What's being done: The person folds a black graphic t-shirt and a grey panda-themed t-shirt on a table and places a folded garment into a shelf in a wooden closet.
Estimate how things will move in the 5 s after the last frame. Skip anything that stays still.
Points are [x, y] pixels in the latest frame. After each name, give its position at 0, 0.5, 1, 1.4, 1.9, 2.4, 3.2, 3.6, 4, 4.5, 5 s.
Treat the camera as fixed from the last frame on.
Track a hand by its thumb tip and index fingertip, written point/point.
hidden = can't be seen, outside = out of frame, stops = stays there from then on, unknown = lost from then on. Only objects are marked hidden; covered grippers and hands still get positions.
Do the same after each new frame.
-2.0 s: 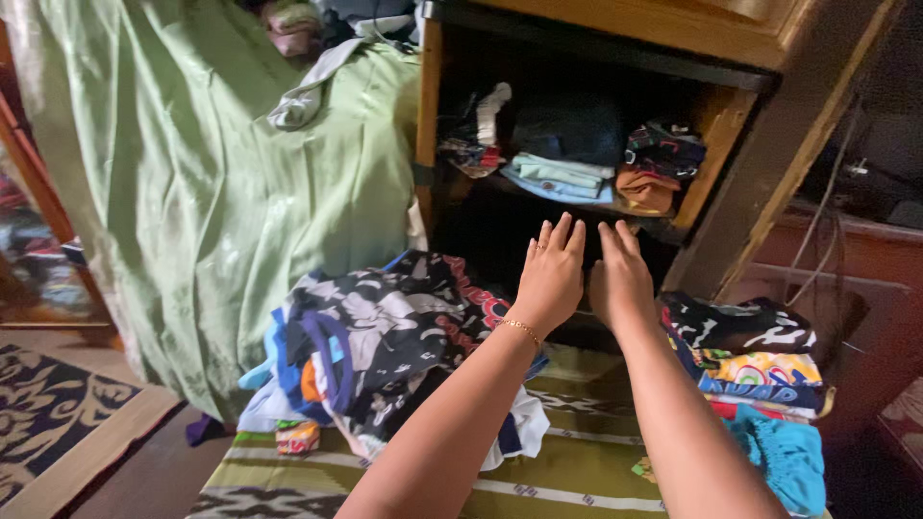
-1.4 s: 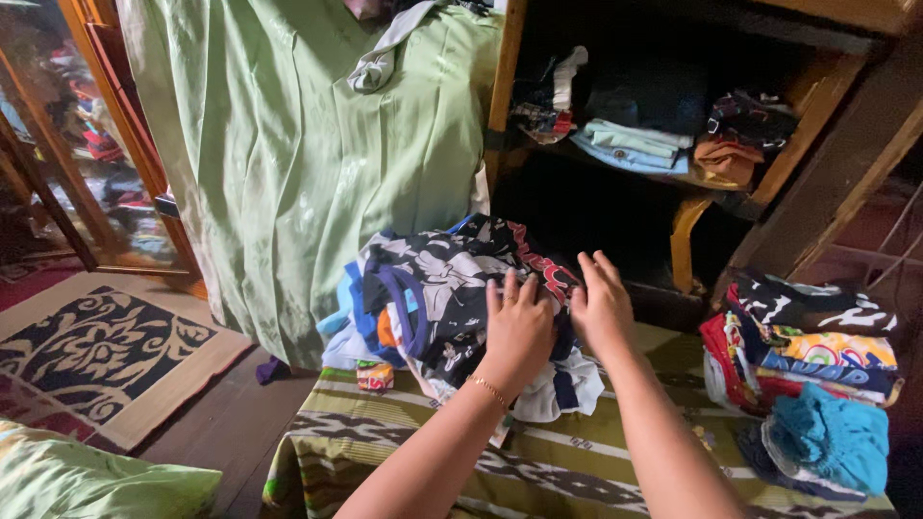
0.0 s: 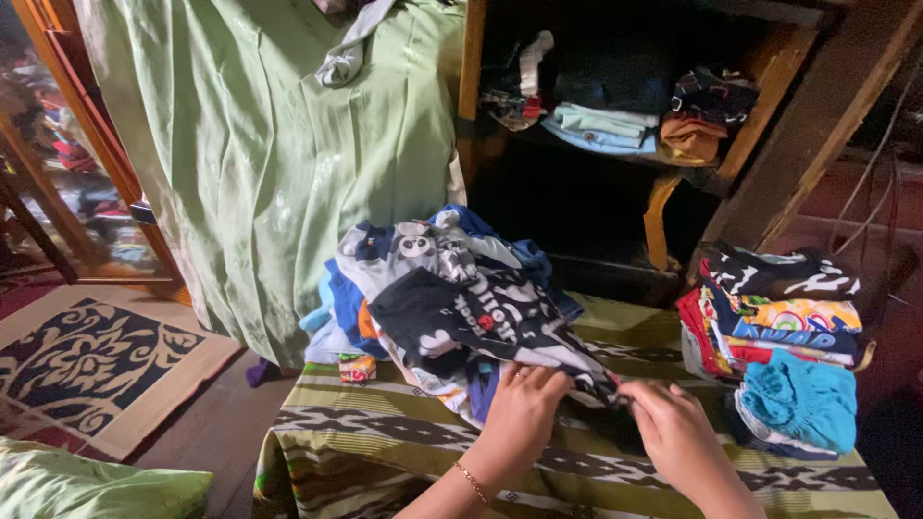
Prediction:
black graphic t-shirt: [498, 334] [552, 398] [548, 408] [628, 448] [622, 452] [622, 452] [622, 452] [622, 452] [622, 452] [622, 452] [624, 465]
pile of clothes with grey panda t-shirt: [425, 288] [425, 288] [425, 288] [425, 288] [425, 288] [447, 293] [430, 288] [415, 282] [414, 288] stops
left hand: [550, 399]/[565, 383] [582, 487]/[569, 474] [569, 509]/[571, 471] [580, 501]/[587, 470] [556, 400]/[549, 364] [510, 364]/[506, 317] [458, 347]/[471, 306] [420, 331]/[432, 299] [429, 341]/[437, 301] [544, 405]/[539, 380] [538, 399]/[545, 395]
right hand: [633, 405]/[626, 391] [649, 480]/[632, 457] [630, 443]/[607, 418] [704, 480]/[694, 456] [582, 354]/[591, 338] [540, 327]/[548, 308] [493, 325]/[502, 304] [458, 328]/[469, 301] [469, 335]/[479, 303] [559, 373]/[551, 352] [599, 402]/[582, 386]

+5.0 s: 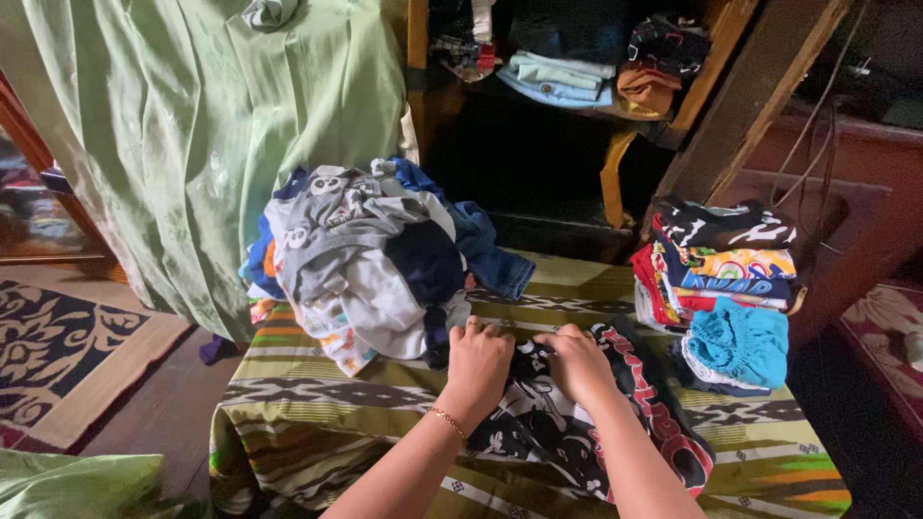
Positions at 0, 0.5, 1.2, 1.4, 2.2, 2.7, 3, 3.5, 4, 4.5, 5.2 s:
black graphic t-shirt: [577, 411] [570, 390] [577, 380] [579, 409] [580, 431] [579, 431] [580, 437] [580, 439] [580, 446] [593, 458] [597, 393]
left hand: [496, 355]/[503, 351] [528, 302]/[527, 297] [512, 419]/[520, 416] [510, 457]/[519, 445] [545, 409]/[533, 362] [509, 385]/[496, 361] [497, 364]/[494, 348] [493, 372]/[497, 357] [503, 371]/[515, 340] [532, 385]/[533, 379] [543, 318]/[541, 298]
right hand: [555, 354]/[539, 340] [575, 308]/[572, 297] [596, 408]/[591, 381] [608, 444]/[606, 419] [617, 408]/[631, 374] [652, 419]/[663, 391] [656, 414]/[658, 378] [604, 398]/[600, 383] [626, 395]/[622, 385] [642, 419]/[634, 401] [682, 358]/[682, 342]

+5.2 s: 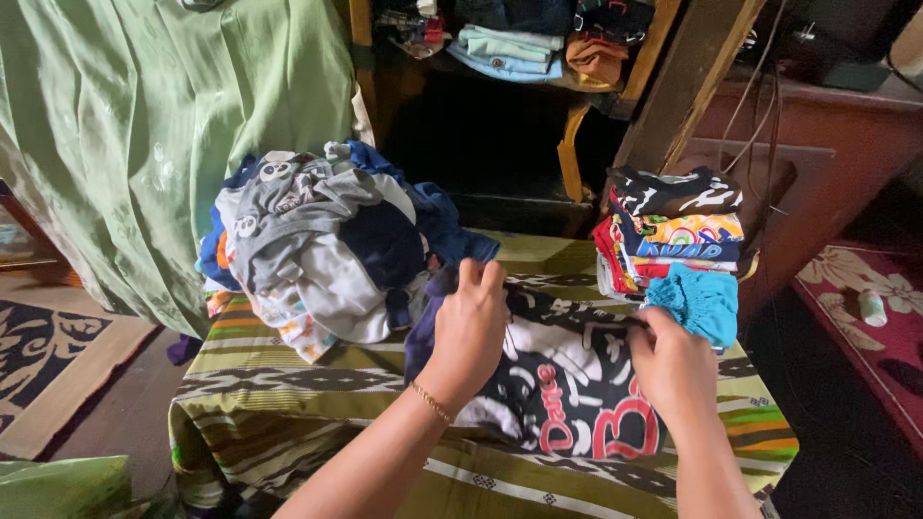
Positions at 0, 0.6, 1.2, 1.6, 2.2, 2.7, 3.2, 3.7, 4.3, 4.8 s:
black graphic t-shirt: [551, 368] [569, 255] [526, 339] [523, 341] [527, 351] [524, 353] [525, 353] stops
left hand: [499, 298]/[495, 278] [500, 217]/[507, 201] [451, 395]/[460, 384] [449, 392]/[453, 384] [485, 398]/[483, 393] [503, 398]/[487, 349] [501, 400]/[475, 349] [484, 395]/[473, 350] [506, 432]/[497, 367] [508, 424]/[508, 411]
right hand: [635, 329]/[635, 314] [635, 265]/[631, 248] [599, 402]/[595, 386] [627, 410]/[623, 391] [606, 405]/[600, 383] [520, 403]/[535, 362] [553, 387]/[577, 353] [488, 399]/[507, 353] [576, 402]/[598, 360] [561, 435]/[561, 383]

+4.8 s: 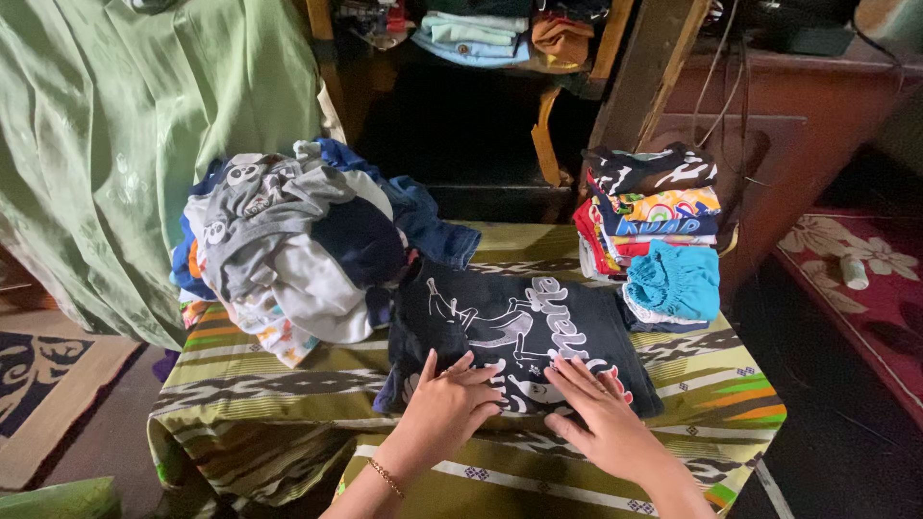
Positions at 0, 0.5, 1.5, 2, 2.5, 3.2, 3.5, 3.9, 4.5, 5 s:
black graphic t-shirt: [515, 339] [526, 341] [531, 357] [524, 361] [526, 359] [525, 357] [527, 358] [522, 353] [528, 357] [530, 359]
left hand: [495, 414]/[495, 401] [484, 411]/[498, 382] [459, 418]/[432, 372] [454, 411]/[431, 379] [455, 412]/[433, 377] [458, 444]/[456, 403] [446, 424]/[448, 396] [444, 426]/[445, 407] [447, 422]/[446, 402] [440, 431]/[446, 395]
right hand: [550, 421]/[547, 369] [640, 400]/[592, 360] [467, 398]/[456, 360] [429, 351]/[429, 339] [420, 347]/[430, 340] [428, 390]/[398, 378] [421, 371]/[395, 343] [418, 410]/[398, 363] [420, 402]/[410, 349] [447, 385]/[453, 337]

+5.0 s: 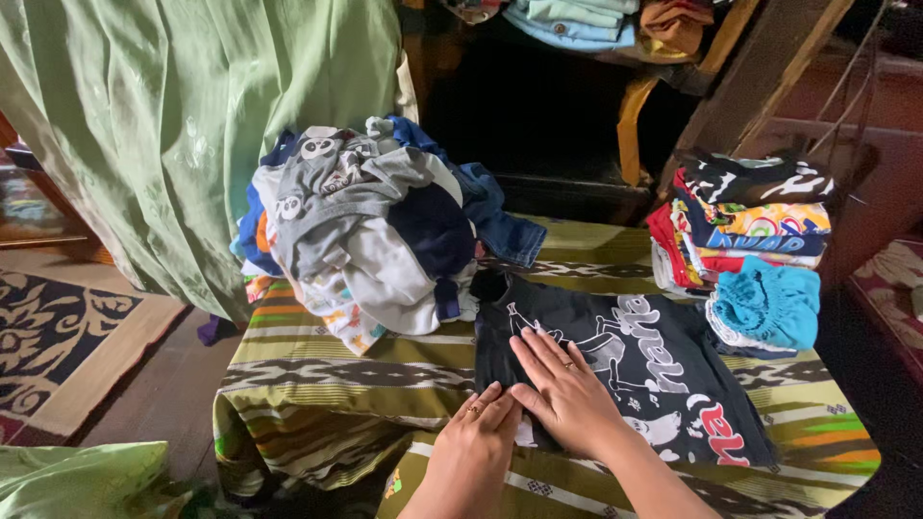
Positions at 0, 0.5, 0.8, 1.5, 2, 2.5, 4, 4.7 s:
black graphic t-shirt: [609, 372] [613, 375] [619, 377] [621, 374] [623, 373] [614, 371] [607, 390] [613, 391]
left hand: [506, 438]/[514, 400] [516, 449]/[508, 421] [521, 360]/[530, 330] [500, 396]/[507, 391] [525, 426]/[533, 379] [500, 421]/[523, 387] [592, 411]/[568, 347] [559, 326]/[567, 298]
right hand: [514, 389]/[519, 338] [554, 383]/[552, 344] [554, 372]/[545, 334] [579, 410]/[566, 391] [541, 437]/[546, 376] [629, 455]/[627, 384] [634, 358]/[648, 323] [685, 337]/[675, 322]

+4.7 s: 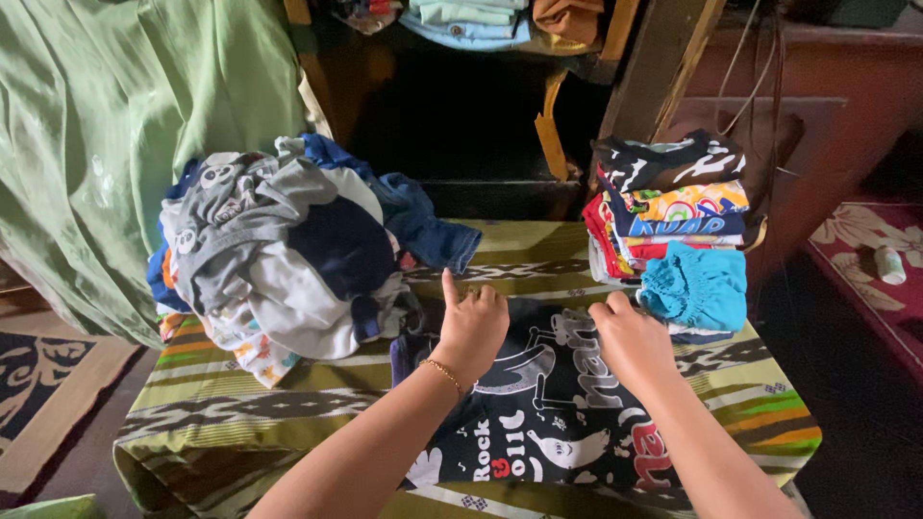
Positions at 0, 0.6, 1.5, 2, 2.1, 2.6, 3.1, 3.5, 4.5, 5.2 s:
black graphic t-shirt: [541, 392] [534, 410] [526, 412] [524, 413] [522, 413] [524, 416] [528, 414] [534, 418] stops
left hand: [482, 332]/[489, 302] [485, 385]/[490, 378] [522, 414]/[521, 359] [526, 403]/[507, 357] [526, 404]/[507, 357] [527, 408]/[508, 359] [516, 438]/[495, 422] [480, 393]/[473, 353] [447, 399]/[428, 345] [452, 390]/[427, 346]
right hand: [608, 329]/[597, 314] [640, 398]/[628, 381] [505, 372]/[517, 332] [582, 382]/[606, 343] [579, 381]/[606, 343] [555, 386]/[572, 341] [563, 387]/[588, 344] [496, 394]/[503, 346] [436, 394]/[451, 347] [513, 383]/[543, 344]

